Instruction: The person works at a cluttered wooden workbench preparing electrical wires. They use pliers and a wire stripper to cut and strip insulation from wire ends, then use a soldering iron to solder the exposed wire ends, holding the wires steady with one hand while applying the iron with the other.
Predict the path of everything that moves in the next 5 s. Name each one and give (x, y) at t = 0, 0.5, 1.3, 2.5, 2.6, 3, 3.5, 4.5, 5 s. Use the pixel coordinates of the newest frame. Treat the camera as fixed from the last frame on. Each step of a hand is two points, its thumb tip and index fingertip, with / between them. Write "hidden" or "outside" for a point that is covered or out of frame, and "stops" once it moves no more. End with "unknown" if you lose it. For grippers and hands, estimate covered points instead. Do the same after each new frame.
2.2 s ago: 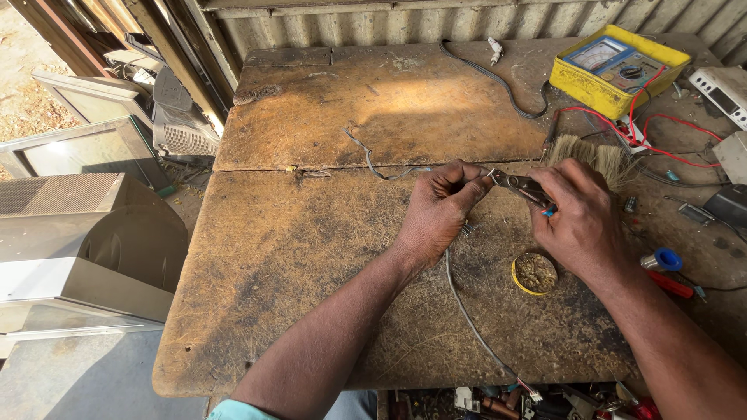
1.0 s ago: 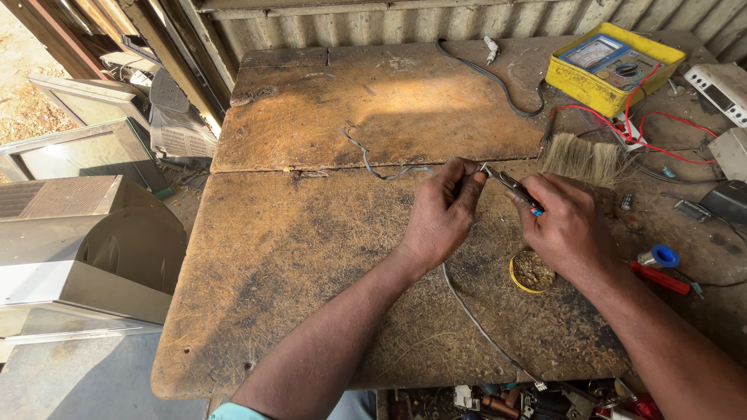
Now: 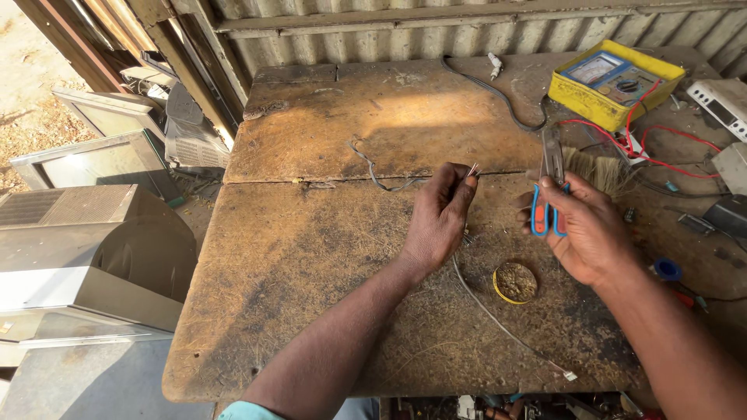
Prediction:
thin grey cable: (458, 271) (460, 265) (462, 265) (465, 270) (465, 271) (463, 282) (452, 302) (468, 238) (445, 208)
wire stripper with blue and red handles: (551, 181) (544, 182) (523, 197) (520, 200) (519, 200) (514, 204) (557, 182) (533, 192) (546, 201)
left hand: (473, 178)/(472, 181) (479, 182)/(481, 183) (485, 186)/(489, 185) (486, 186)/(489, 187) (484, 187)/(488, 188) (504, 206)/(482, 188) (502, 189)/(466, 206) (469, 170)/(479, 170) (435, 145)/(447, 141)
right hand: (547, 184)/(540, 185) (522, 202)/(527, 196) (521, 206)/(526, 177) (520, 211)/(528, 198) (517, 211)/(528, 203) (506, 214)/(526, 214) (527, 188)/(537, 195) (504, 225)/(522, 216) (509, 226)/(528, 208)

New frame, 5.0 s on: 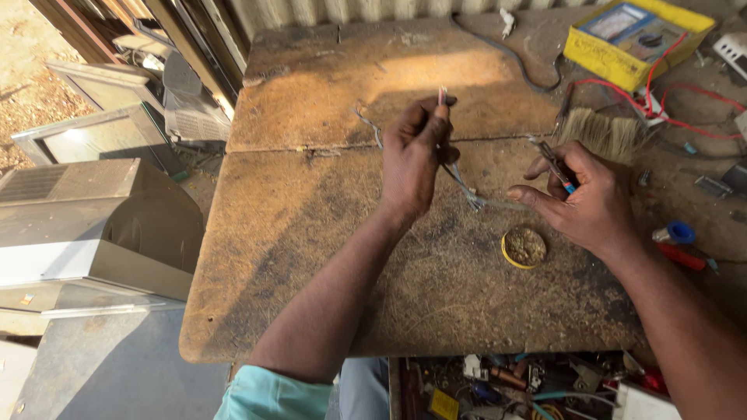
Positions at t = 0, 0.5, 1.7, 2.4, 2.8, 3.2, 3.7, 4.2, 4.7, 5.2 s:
thin grey cable: (453, 175) (443, 149) (461, 172) (460, 179) (458, 184) (465, 186) (465, 189) (465, 191) (467, 193) (464, 187)
wire stripper with blue and red handles: (557, 167) (550, 162) (521, 208) (534, 160) (541, 162) (525, 169) (526, 168) (527, 170) (530, 166) (545, 148)
left hand: (443, 109)/(455, 104) (384, 92)/(390, 98) (482, 139)/(490, 135) (480, 147)/(484, 141) (479, 145)/(486, 142) (486, 154)/(493, 148) (489, 153)/(495, 149) (487, 153)/(495, 150) (489, 156)/(496, 150) (487, 150)/(494, 135)
right hand: (518, 193)/(537, 174) (548, 167)/(550, 149) (513, 193)/(511, 180) (512, 176)/(511, 162) (523, 165)/(523, 154) (513, 174)/(518, 163) (513, 173)/(517, 166) (513, 178)/(522, 180) (516, 175)/(526, 182) (533, 162)/(519, 157)

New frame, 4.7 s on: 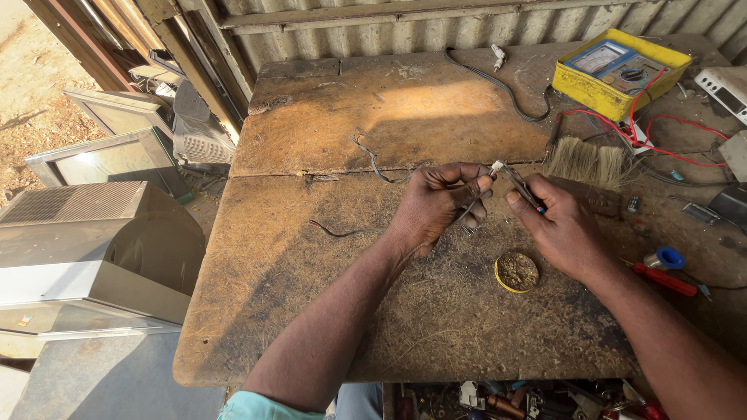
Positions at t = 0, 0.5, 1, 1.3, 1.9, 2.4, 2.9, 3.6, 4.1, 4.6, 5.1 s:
thin grey cable: (462, 217) (460, 212) (459, 210) (459, 210) (465, 213) (464, 216) (463, 215) (462, 214) (366, 225) (363, 226) (371, 224)
wire stripper with blue and red handles: (524, 191) (538, 174) (555, 165) (549, 175) (524, 195) (524, 195) (522, 195) (523, 196) (523, 198) (523, 194) (538, 188)
left hand: (483, 181)/(490, 176) (480, 176)/(487, 161) (480, 174)/(486, 152) (481, 175)/(486, 153) (488, 182)/(496, 158) (487, 185)/(496, 159) (486, 183)/(494, 157) (489, 186)/(497, 163) (488, 186)/(494, 183) (488, 184)/(495, 158) (488, 180)/(492, 172)
right hand: (510, 200)/(521, 207) (527, 187)/(513, 183) (531, 192)/(524, 155) (531, 192)/(527, 167) (511, 200)/(511, 184) (512, 203)/(511, 193) (510, 205)/(514, 202) (509, 206)/(506, 196) (510, 207)/(513, 206) (510, 205)/(505, 194) (518, 199)/(519, 185)

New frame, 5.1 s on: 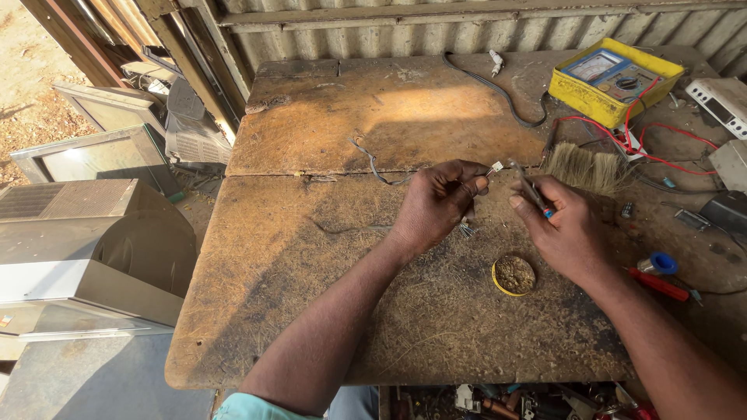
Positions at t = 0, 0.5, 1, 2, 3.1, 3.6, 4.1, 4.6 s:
thin grey cable: (368, 226) (380, 223) (378, 225) (378, 242) (380, 226) stops
wire stripper with blue and red handles: (533, 192) (554, 190) (555, 178) (520, 199) (520, 200) (516, 198) stops
left hand: (485, 184)/(489, 176) (500, 212)/(501, 202) (493, 200)/(497, 195) (486, 187)/(484, 178) (488, 188)/(484, 177) (487, 188)/(485, 176) (486, 185)/(487, 173) (483, 181)/(484, 174)
right hand: (514, 204)/(515, 189) (521, 199)/(528, 181) (525, 195)/(525, 183) (508, 206)/(506, 199) (507, 209)/(508, 210) (504, 210)/(502, 214) (503, 209)/(513, 225) (503, 209)/(494, 209)

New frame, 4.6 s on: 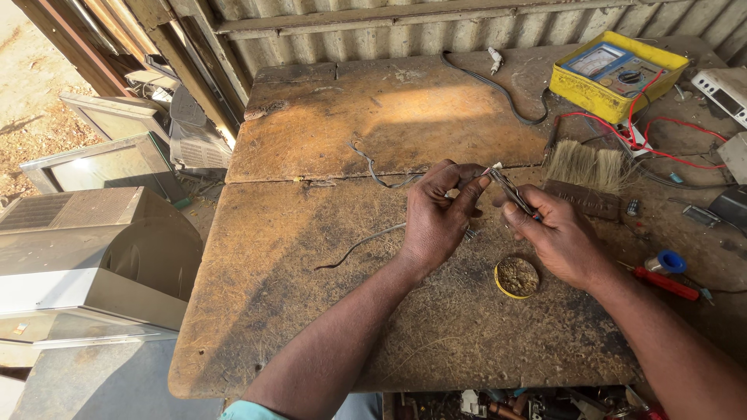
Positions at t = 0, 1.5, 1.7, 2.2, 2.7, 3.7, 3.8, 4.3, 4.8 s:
thin grey cable: (385, 231) (386, 218) (385, 219) (413, 201) (424, 195) (398, 209) (399, 211) (387, 213) (393, 212)
wire stripper with blue and red handles: (516, 195) (557, 169) (555, 173) (502, 132) (488, 100) (556, 165) (556, 166) (539, 173) (549, 168)
left hand: (484, 181)/(485, 174) (477, 192)/(476, 188) (464, 194)/(465, 186) (497, 208)/(498, 181) (507, 199)/(512, 177) (498, 195)/(501, 193) (494, 192)/(498, 192) (482, 183)/(487, 184) (491, 197)/(494, 195)
right hand: (506, 209)/(497, 208) (528, 186)/(538, 173) (526, 184)/(542, 179) (487, 159)/(509, 142) (452, 112)/(457, 107) (513, 188)/(528, 171) (512, 188)/(527, 173) (503, 200)/(515, 183) (505, 190)/(520, 180)

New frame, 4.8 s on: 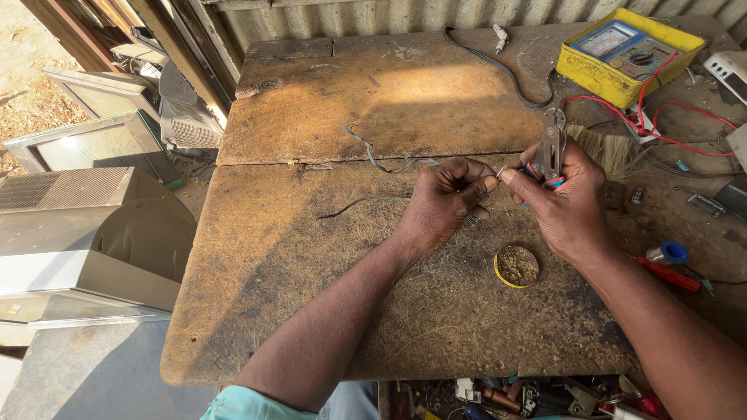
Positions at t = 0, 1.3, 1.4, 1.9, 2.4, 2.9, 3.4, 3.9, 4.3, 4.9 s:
thin grey cable: (391, 197) (386, 202) (385, 202) (389, 204) (387, 206) stops
wire stripper with blue and red handles: (552, 154) (542, 160) (543, 156) (546, 151) (525, 158) (525, 159) (523, 161) (506, 165) (505, 169) (507, 172)
left hand: (491, 183)/(494, 180) (479, 166)/(479, 167) (476, 164)/(478, 162) (489, 177)/(488, 173) (483, 172)/(484, 174) (471, 157)/(471, 158) (471, 155)/(470, 156) (473, 157)/(475, 157) stops
right hand: (506, 176)/(522, 166) (534, 159)/(521, 151) (535, 159)/(523, 153) (518, 169)/(528, 151) (494, 192)/(506, 169) (510, 173)/(505, 153) (510, 172)/(511, 151) (504, 181)/(509, 149) (504, 184)/(508, 158) (503, 182)/(510, 168)

